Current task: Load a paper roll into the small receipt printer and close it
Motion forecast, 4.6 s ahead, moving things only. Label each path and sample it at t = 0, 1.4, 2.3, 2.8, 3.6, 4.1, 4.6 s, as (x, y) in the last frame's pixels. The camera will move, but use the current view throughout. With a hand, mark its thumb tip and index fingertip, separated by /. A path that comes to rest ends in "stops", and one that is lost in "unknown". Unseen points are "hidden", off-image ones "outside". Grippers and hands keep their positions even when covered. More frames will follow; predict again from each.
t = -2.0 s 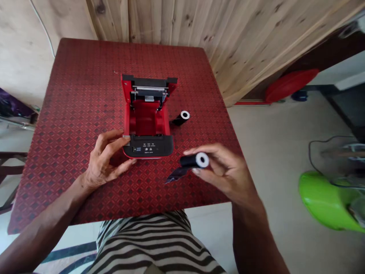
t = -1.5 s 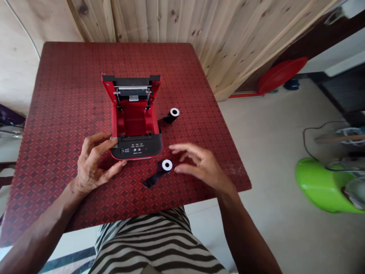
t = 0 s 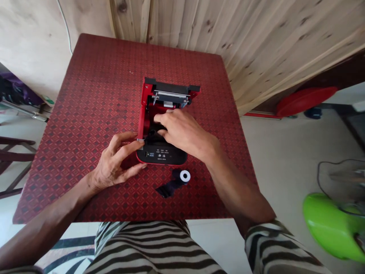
hinged lid of red and black receipt printer: (171, 91) (167, 120) (165, 122) (171, 91) stops
left hand: (144, 164)/(144, 142) (158, 179)/(167, 130) (157, 173)/(160, 133) (145, 163)/(143, 143) stops
right hand: (160, 129)/(156, 130) (173, 151)/(163, 152) (187, 144)/(184, 137) (178, 137)/(176, 139) (178, 138)/(175, 138) (176, 138)/(174, 140) (166, 128)/(158, 131)

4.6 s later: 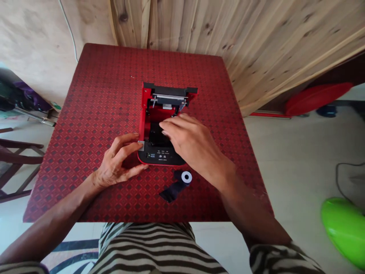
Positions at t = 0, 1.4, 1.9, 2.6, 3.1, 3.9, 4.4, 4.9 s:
black paper roll with white end: (184, 177) (184, 177) (184, 177) (161, 130) (157, 131) (157, 131) (166, 129) (166, 129)
black paper roll with white end: (158, 131) (195, 142) stops
hinged lid of red and black receipt printer: (169, 95) (169, 95) (169, 95) (169, 95) (169, 95) (169, 95) (170, 96) (164, 120)
left hand: (146, 165)/(143, 144) (148, 164)/(143, 144) (147, 164)/(142, 142) (146, 166)/(141, 143) (145, 166)/(142, 143) (143, 166)/(141, 133) (159, 98)/(166, 57) (158, 176)/(167, 135)
right hand: (167, 130)/(159, 133) (191, 147)/(194, 138) (191, 179)/(189, 167) (165, 135)/(160, 132) (161, 127)/(157, 131) (161, 134)/(158, 141) (171, 154)/(159, 154) (170, 155)/(159, 154)

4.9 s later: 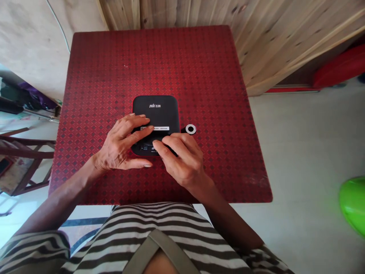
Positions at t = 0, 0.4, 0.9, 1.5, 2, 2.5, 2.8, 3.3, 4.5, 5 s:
black paper roll with white end: (152, 125) (152, 125) (152, 125) (152, 125) (152, 125) (152, 125) (147, 121) (147, 118) (198, 107) (198, 107)
hinged lid of red and black receipt printer: (156, 113) (155, 114) (156, 86) stops
left hand: (151, 167)/(156, 129) (153, 167)/(155, 131) (140, 158)/(135, 141) (141, 156)/(135, 140) (143, 156)/(135, 140) (144, 157)/(135, 139) (143, 160)/(135, 139) (143, 157)/(136, 139) stops
right hand: (161, 148)/(151, 147) (162, 147)/(153, 144) (168, 162)/(177, 143) (165, 157)/(174, 143) (166, 155)/(172, 144) (171, 122)/(162, 120) (157, 117)/(153, 118) (154, 117)/(150, 119) (204, 129)/(208, 122) (194, 138)/(197, 125)

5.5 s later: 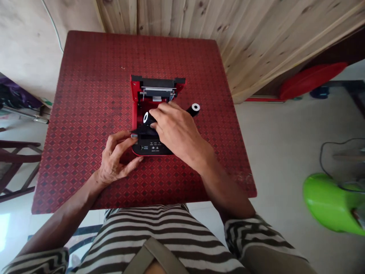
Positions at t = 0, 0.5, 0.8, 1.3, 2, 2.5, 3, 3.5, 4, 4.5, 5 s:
hinged lid of red and black receipt printer: (158, 86) (158, 86) (158, 86) (158, 86) (156, 113) (156, 114) (158, 87) stops
left hand: (142, 157)/(136, 138) (142, 157)/(136, 138) (141, 159)/(135, 138) (137, 86)/(134, 54) (148, 152)/(152, 127) (151, 167)/(154, 131) (143, 162)/(136, 130) (141, 155)/(137, 139) (143, 156)/(136, 138) stops
right hand: (154, 120)/(149, 122) (154, 119)/(147, 120) (161, 132)/(142, 123) (159, 138)/(154, 141) (163, 147)/(151, 145) (168, 146)/(160, 139) (180, 139)/(175, 138) (174, 143)/(169, 141) (175, 143)/(169, 142) (183, 133)/(179, 130) (149, 120)/(147, 125)

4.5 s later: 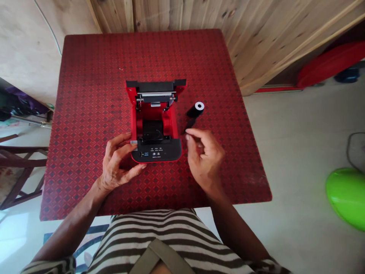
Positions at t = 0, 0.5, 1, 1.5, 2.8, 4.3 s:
black paper roll with white end: (196, 110) (196, 110) (196, 110) (196, 110) hidden (151, 130)
black paper roll with white end: (152, 129) (149, 125) (183, 135) (180, 170) stops
left hand: (145, 163)/(136, 145) (145, 164)/(137, 145) (143, 162)/(136, 144) (144, 161)/(137, 144) (143, 162)/(137, 144) (138, 167)/(129, 136)
right hand: (185, 137)/(181, 133) (149, 124)/(147, 128) (178, 144)/(177, 131) (181, 175)/(174, 163) unknown

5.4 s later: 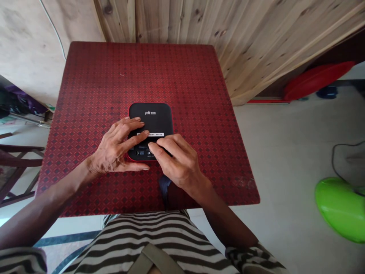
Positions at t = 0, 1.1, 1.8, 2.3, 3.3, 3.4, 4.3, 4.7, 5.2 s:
black paper roll with white end: (148, 131) (148, 131) (148, 131) (148, 131) (205, 105) (193, 113) (186, 116) stops
black paper roll with white end: (173, 171) (173, 171) (173, 171) (173, 171) (173, 171) (173, 171) (172, 167) (160, 131) (146, 128)
hinged lid of red and black receipt printer: (151, 119) (151, 94) stops
left hand: (147, 168)/(151, 133) (140, 160)/(132, 143) (141, 159)/(133, 146) (140, 161)/(132, 143) stops
right hand: (156, 150)/(147, 148) (170, 132)/(168, 137) (169, 133)/(164, 132) (155, 127)/(147, 127) (195, 113)/(202, 103) (190, 116)/(196, 109) (172, 173)/(170, 163) (166, 140)/(155, 130) (152, 127)/(148, 131)

